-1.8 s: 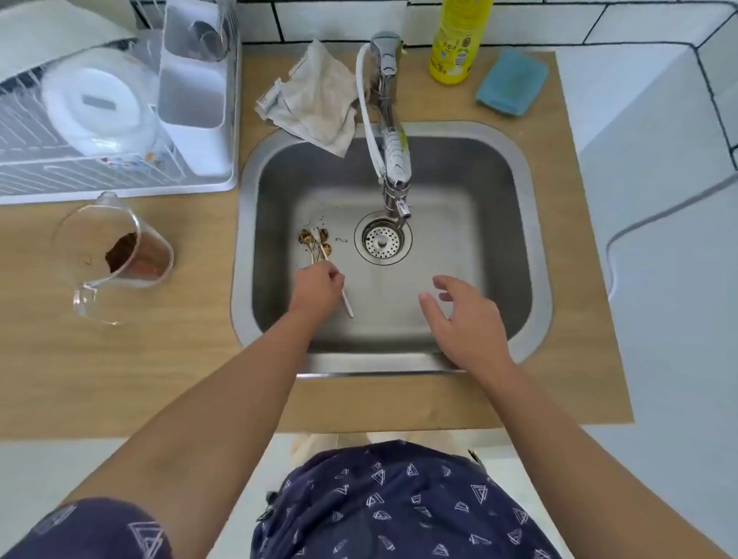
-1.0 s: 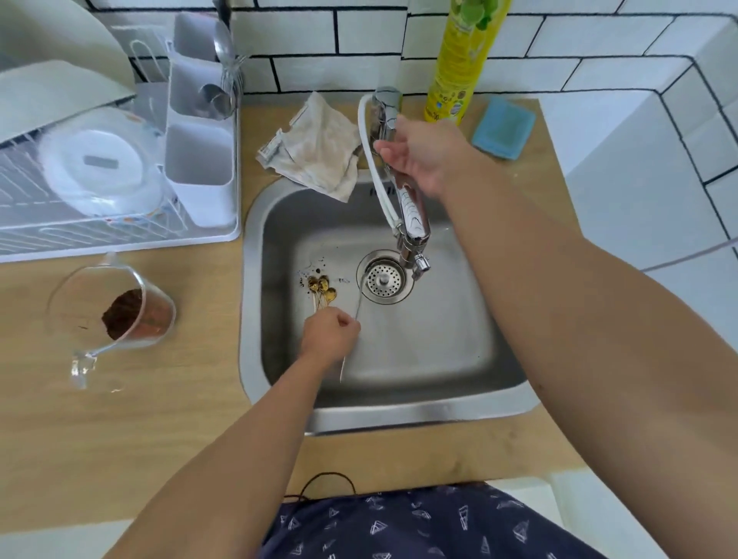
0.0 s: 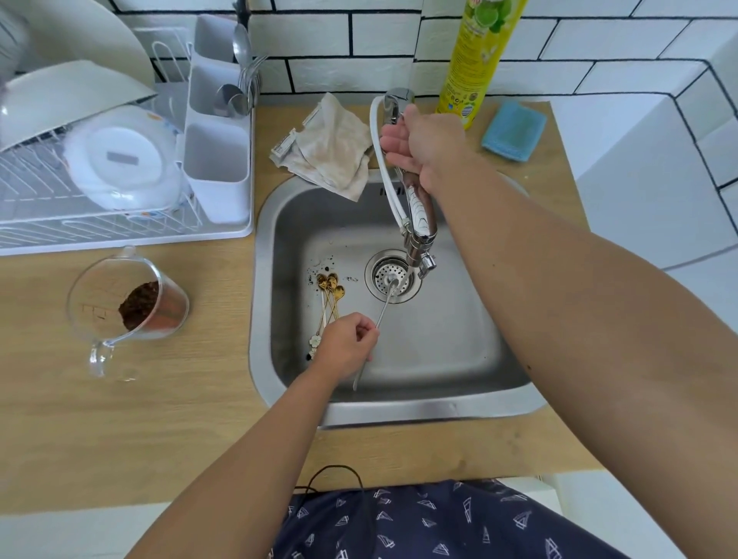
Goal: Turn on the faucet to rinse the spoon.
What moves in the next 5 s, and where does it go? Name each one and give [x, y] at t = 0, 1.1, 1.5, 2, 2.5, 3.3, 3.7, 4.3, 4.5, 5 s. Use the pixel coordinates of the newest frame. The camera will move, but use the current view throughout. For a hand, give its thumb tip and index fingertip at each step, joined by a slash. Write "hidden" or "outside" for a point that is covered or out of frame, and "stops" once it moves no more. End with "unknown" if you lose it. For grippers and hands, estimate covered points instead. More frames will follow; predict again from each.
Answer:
right hand: [411, 110]/[398, 125] [402, 285]/[392, 286] [393, 291]/[385, 283] [406, 284]/[394, 281] [392, 288]/[387, 282] [390, 289]/[391, 273] [396, 283]/[392, 278] [400, 283]/[389, 287] [396, 283]/[386, 286] [393, 287]/[389, 281]

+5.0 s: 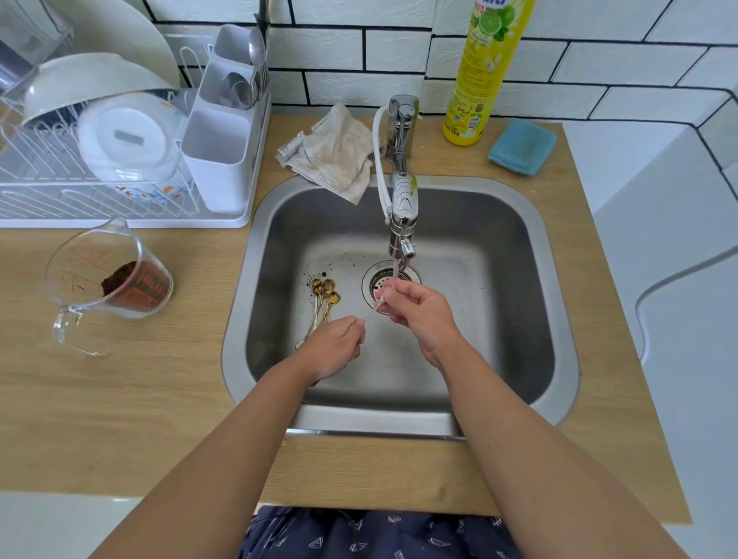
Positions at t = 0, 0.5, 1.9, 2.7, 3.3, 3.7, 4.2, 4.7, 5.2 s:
long silver spoon: [362, 328] [362, 327] [391, 307] [394, 304] [370, 318] [367, 331] [364, 334] stops
left hand: [362, 320]/[361, 344] [367, 314]/[368, 332] [380, 304]/[369, 329] [397, 290]/[389, 317] [373, 313]/[342, 356] [370, 333]/[341, 369] [363, 329]/[343, 368] [363, 328]/[339, 364] [363, 330]/[329, 356]
right hand: [386, 292]/[382, 285] [391, 288]/[384, 289] [445, 275]/[443, 275] [430, 270]/[429, 280] [389, 294]/[391, 283] [392, 293]/[383, 297] [392, 295]/[382, 294] [400, 293]/[382, 301] [382, 298]/[382, 282]

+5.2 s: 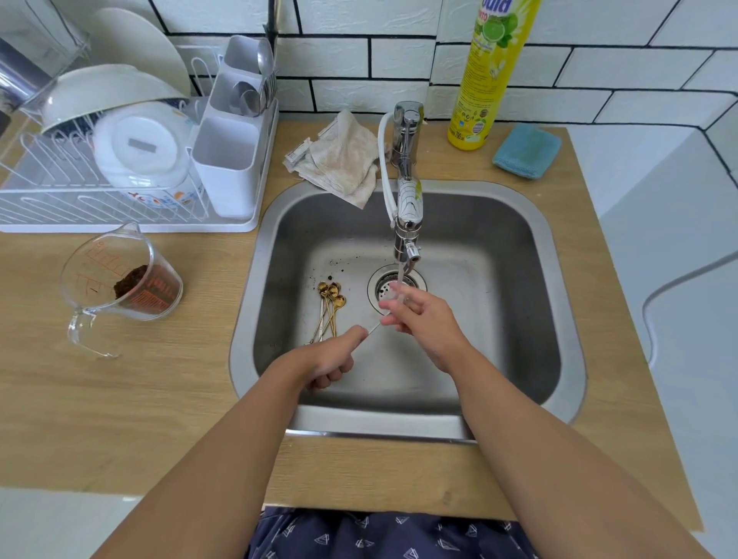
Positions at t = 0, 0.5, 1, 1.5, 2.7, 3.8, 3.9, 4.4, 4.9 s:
long silver spoon: [367, 335] [369, 331] [369, 328] [372, 333] [374, 327] [411, 306] [412, 301] [420, 293] [429, 293]
left hand: [368, 333]/[335, 358] [378, 325]/[344, 361] [372, 317]/[355, 356] [381, 324]/[349, 357] [376, 326]/[345, 360] [390, 312]/[391, 331] [391, 307]/[393, 323] [393, 303]/[383, 325] [391, 306]/[381, 320]
right hand: [388, 302]/[387, 285] [397, 293]/[390, 299] [394, 289]/[388, 294] [393, 294]/[387, 302] [398, 298]/[386, 300] [454, 272]/[448, 276] [446, 273]/[441, 277] [449, 272]/[450, 276] [459, 273]/[458, 277]

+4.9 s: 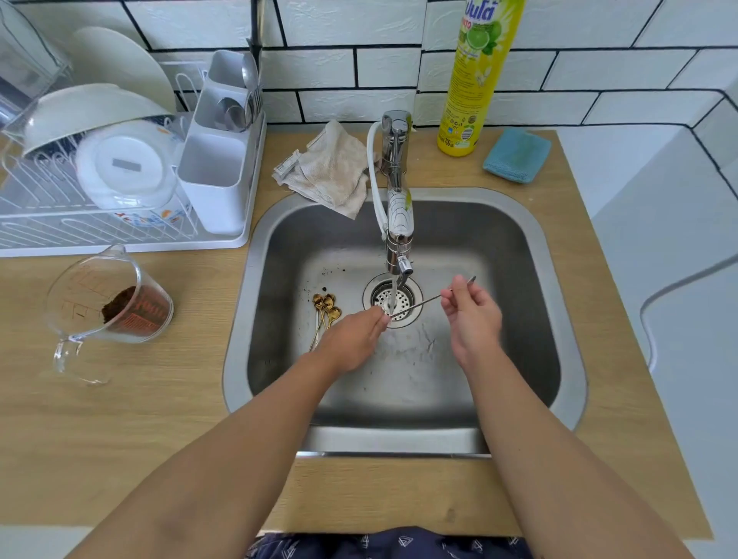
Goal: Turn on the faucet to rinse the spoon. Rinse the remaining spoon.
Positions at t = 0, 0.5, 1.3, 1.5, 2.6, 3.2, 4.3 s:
long silver spoon: [424, 302] [404, 318] [362, 337] [355, 338] [442, 299] [451, 303] [418, 311]
gold spoon with flower-shaped end: [317, 328] [317, 328] [317, 328] [317, 328] [317, 328] [321, 332] [376, 346]
left hand: [387, 316]/[377, 331] [379, 325]/[374, 353] [370, 323]/[362, 355] [369, 323]/[352, 346] [412, 333]/[409, 336] [316, 334]/[312, 334] [384, 345]/[380, 346]
right hand: [454, 280]/[453, 284] [432, 287]/[440, 282] [390, 297]/[380, 298] [387, 301]/[381, 297] [446, 275]/[432, 287] [444, 274]/[430, 286] [387, 305]/[387, 306]

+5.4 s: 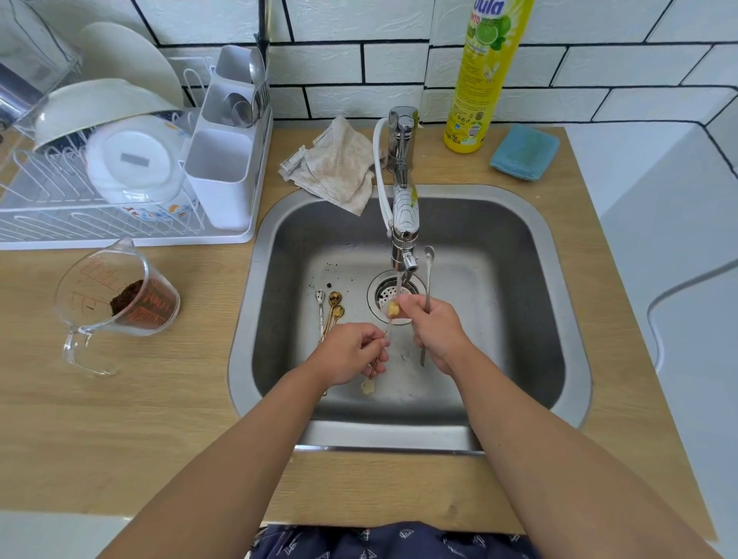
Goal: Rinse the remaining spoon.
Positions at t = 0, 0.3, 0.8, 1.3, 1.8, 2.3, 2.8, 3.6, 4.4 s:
long silver spoon: [427, 304] [421, 306] [425, 303] [419, 308] [425, 304] [428, 302] [429, 300] [472, 295] [473, 294]
gold spoon with flower-shaped end: [382, 346] [382, 346] [378, 344] [374, 341] [377, 340] [378, 332] [378, 322] [417, 299] [423, 300]
left hand: [383, 342]/[386, 352] [381, 343]/[389, 352] [376, 338]/[388, 348] [377, 332]/[387, 344] [384, 328]/[386, 335] [375, 327]/[387, 339] [384, 316]/[391, 328] [388, 295]/[399, 308] [397, 300]/[404, 311]
right hand: [399, 297]/[391, 304] [388, 308]/[389, 306] [396, 299]/[395, 308] [394, 305]/[388, 303] [399, 301]/[392, 302] [399, 291]/[398, 302] [398, 295]/[396, 293] [453, 278]/[448, 286] [452, 276]/[448, 280]

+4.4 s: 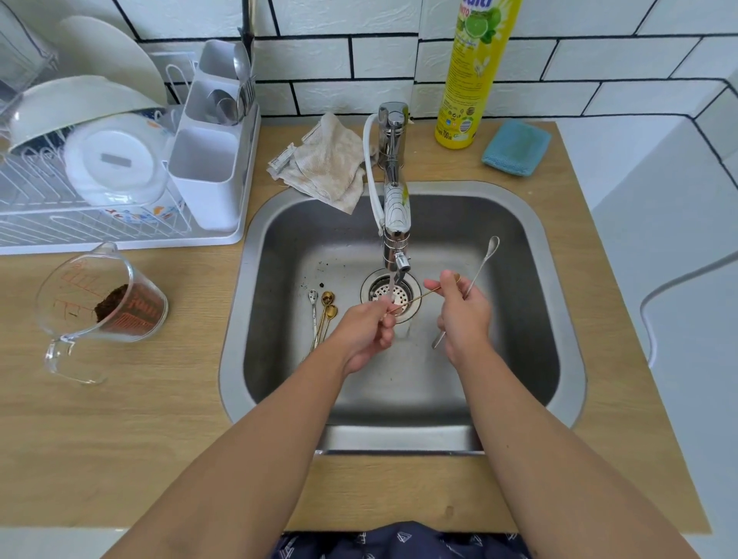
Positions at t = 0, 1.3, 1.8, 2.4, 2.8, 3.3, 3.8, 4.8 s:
long silver spoon: [467, 292] [442, 298] [424, 303] [429, 303] [422, 308] [412, 313] [412, 309] [451, 289]
gold spoon with flower-shaped end: [416, 300] [398, 315] [391, 306] [383, 317] [380, 321] [371, 327] [370, 325] [429, 295]
left hand: [390, 299]/[398, 310] [379, 319]/[382, 334] [375, 314]/[381, 326] [369, 334]/[366, 340] [371, 328]/[367, 341] [362, 331]/[356, 358] [368, 318]/[351, 348] [404, 324]/[398, 324]
right hand: [446, 274]/[442, 278] [416, 281]/[409, 293] [385, 299]/[386, 302] [396, 294]/[390, 300] [385, 304]/[383, 307] [397, 286]/[380, 301] [392, 297]/[382, 299] [435, 271]/[427, 274]

